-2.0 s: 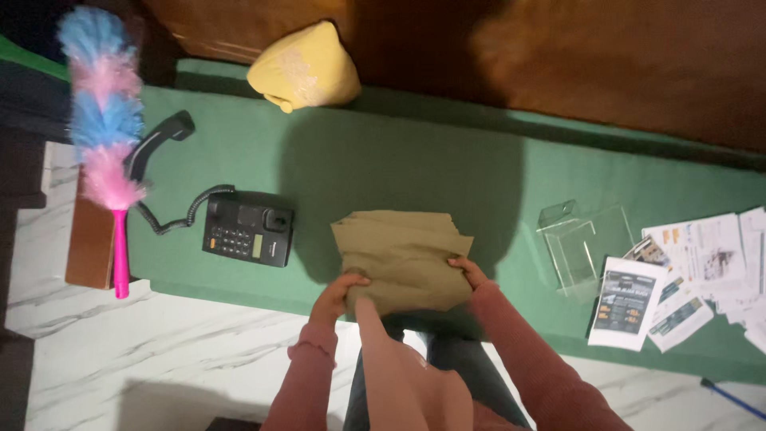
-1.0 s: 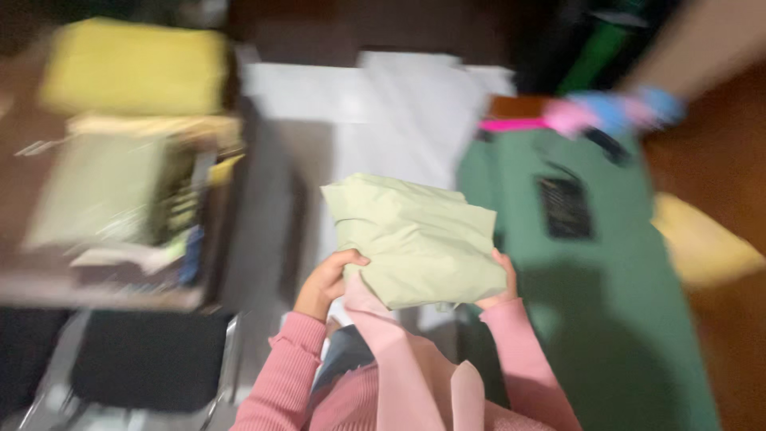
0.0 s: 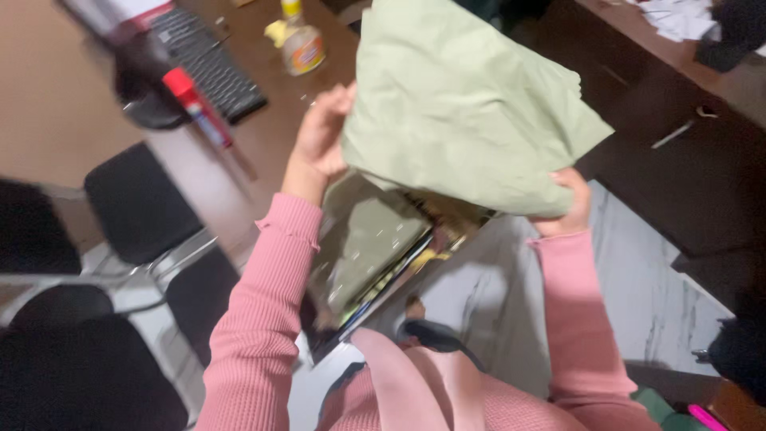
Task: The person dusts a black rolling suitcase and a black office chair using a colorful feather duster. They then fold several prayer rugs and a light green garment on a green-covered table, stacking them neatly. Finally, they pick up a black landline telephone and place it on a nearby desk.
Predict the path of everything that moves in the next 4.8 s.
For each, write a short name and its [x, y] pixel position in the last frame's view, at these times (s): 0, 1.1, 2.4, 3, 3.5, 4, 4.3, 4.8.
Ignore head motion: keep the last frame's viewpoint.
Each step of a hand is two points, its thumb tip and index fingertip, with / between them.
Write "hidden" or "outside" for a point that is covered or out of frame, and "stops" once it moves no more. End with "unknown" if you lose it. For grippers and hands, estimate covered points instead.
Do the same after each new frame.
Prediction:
folded light green cloth: [467, 114] [422, 157] [432, 137] stops
left hand: [344, 100]/[383, 81] [437, 140]/[431, 105] [675, 213]/[684, 214] outside outside outside outside outside
right hand: [554, 177]/[530, 152] [419, 163]/[445, 128] [703, 348]/[651, 321] outside outside outside outside outside

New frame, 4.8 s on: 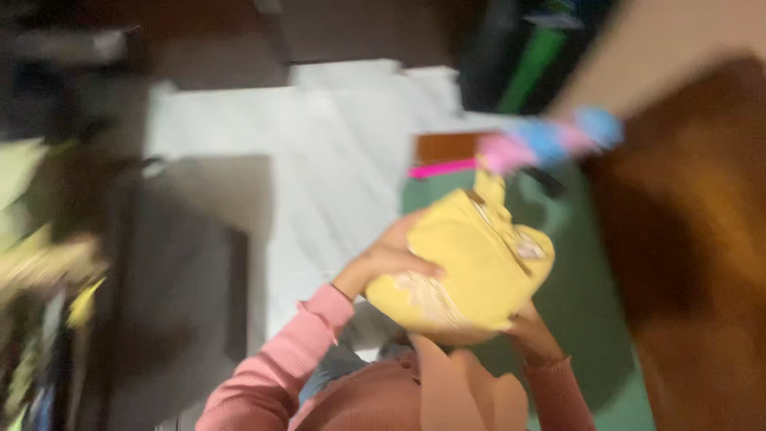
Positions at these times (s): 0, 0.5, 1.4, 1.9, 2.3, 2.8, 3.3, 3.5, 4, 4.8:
yellow drawstring pouch with lace: [461, 266] [216, 355] outside outside outside outside stops
black landline telephone: [491, 225] [491, 225] [491, 225] [491, 225] [491, 225] [491, 225] [491, 225] [491, 225] [491, 225] [549, 276]
left hand: [434, 274]/[443, 219] [181, 400]/[159, 355] outside outside outside [131, 290]/[133, 281] [313, 373]/[324, 362] [361, 373]/[368, 365] [441, 314]/[442, 311] [494, 233]/[495, 234]
right hand: [511, 323]/[496, 264] [246, 341]/[230, 307] outside outside outside [170, 246]/[179, 242] [408, 382]/[404, 381] [437, 375]/[433, 375] [519, 254]/[522, 253] [531, 296]/[551, 290]

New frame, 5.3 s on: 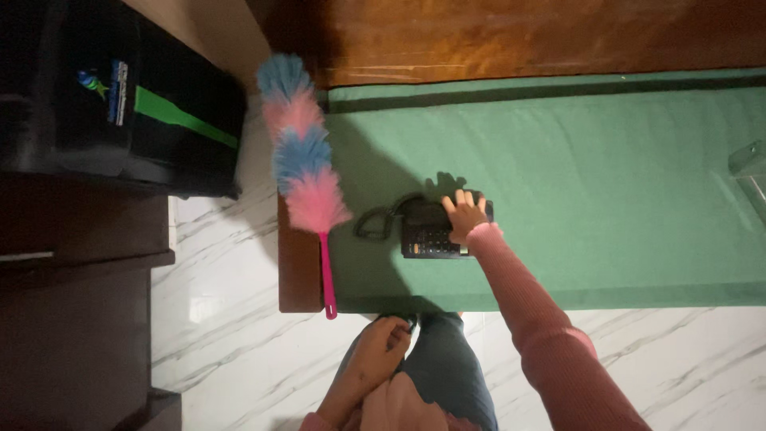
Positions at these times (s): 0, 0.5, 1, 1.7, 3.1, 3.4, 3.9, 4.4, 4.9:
black landline telephone: [443, 230] [434, 230] [432, 255] outside outside outside outside outside outside
left hand: [407, 337]/[406, 327] [401, 357]/[396, 346] [429, 394]/[418, 380] outside outside unknown
right hand: [451, 230]/[447, 195] [434, 250]/[427, 251] [435, 268]/[430, 264] outside outside unknown

